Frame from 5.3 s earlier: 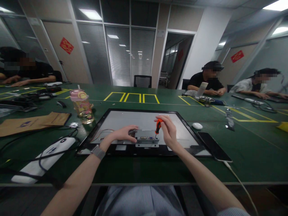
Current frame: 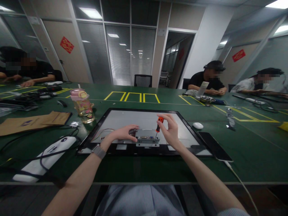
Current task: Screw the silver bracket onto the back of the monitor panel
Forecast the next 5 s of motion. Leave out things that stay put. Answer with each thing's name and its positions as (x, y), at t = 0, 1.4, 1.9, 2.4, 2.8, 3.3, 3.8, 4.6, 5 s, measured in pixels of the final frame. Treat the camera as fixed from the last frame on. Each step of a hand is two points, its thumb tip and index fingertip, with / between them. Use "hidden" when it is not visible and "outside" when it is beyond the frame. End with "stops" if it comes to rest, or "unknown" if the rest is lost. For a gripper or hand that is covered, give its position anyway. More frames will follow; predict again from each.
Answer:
right hand: (159, 121)/(158, 116) (164, 117)/(159, 115) (165, 116)/(160, 114) (160, 121)/(158, 117) (159, 123)/(157, 118) (160, 124)/(157, 117) (159, 122)/(158, 120) (162, 119)/(158, 118) (163, 119)/(159, 118)

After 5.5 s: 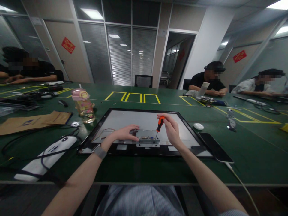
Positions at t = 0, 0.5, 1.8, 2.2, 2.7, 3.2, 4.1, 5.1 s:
right hand: (164, 119)/(159, 116) (163, 121)/(158, 115) (161, 123)/(159, 117) (160, 123)/(159, 117) (160, 123)/(159, 118) (161, 123)/(159, 119) (163, 122)/(159, 118) (163, 122)/(159, 116)

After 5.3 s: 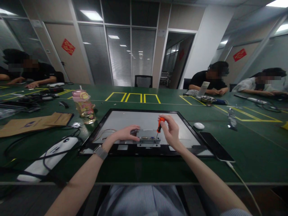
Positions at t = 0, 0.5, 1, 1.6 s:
orange and black screwdriver: (159, 128) (160, 128) (160, 128) (153, 129)
left hand: (139, 141)/(141, 130) (138, 141)/(141, 130) (138, 141)/(141, 130) (152, 129)/(156, 123)
right hand: (162, 122)/(159, 117) (164, 121)/(161, 118) (163, 121)/(160, 118) (155, 124)/(151, 119)

